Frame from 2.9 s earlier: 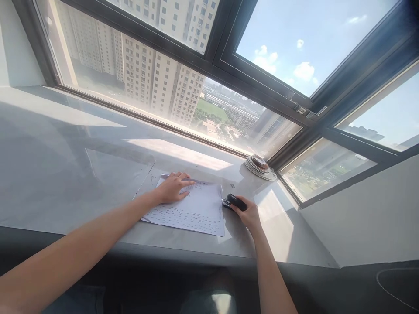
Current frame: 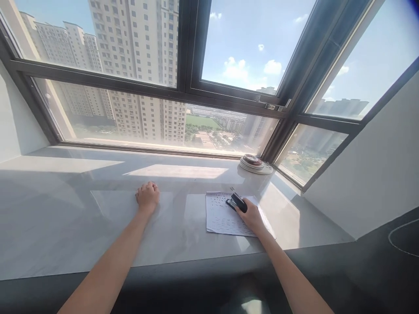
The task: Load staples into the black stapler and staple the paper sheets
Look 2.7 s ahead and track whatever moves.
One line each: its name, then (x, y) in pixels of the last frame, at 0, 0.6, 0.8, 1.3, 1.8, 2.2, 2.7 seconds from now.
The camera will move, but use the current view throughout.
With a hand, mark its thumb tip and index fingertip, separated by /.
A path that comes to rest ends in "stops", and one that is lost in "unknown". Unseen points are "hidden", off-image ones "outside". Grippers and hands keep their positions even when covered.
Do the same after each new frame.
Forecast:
black stapler: (237, 203) (238, 207) (233, 207) (175, 205) (156, 206) (168, 207) (204, 210)
handwritten paper sheets: (236, 215) (233, 215) (228, 215) (166, 215) (148, 218) (163, 219) (201, 221)
left hand: (154, 186)/(156, 188) (155, 183)/(155, 188) (157, 186)/(156, 189) (117, 206)/(117, 199) (107, 208)/(115, 201) stops
right hand: (233, 206)/(238, 208) (233, 195)/(227, 189) (229, 196)/(224, 189) (175, 194)/(176, 185) (157, 195)/(160, 185) (171, 199)/(174, 187) (205, 201)/(204, 190)

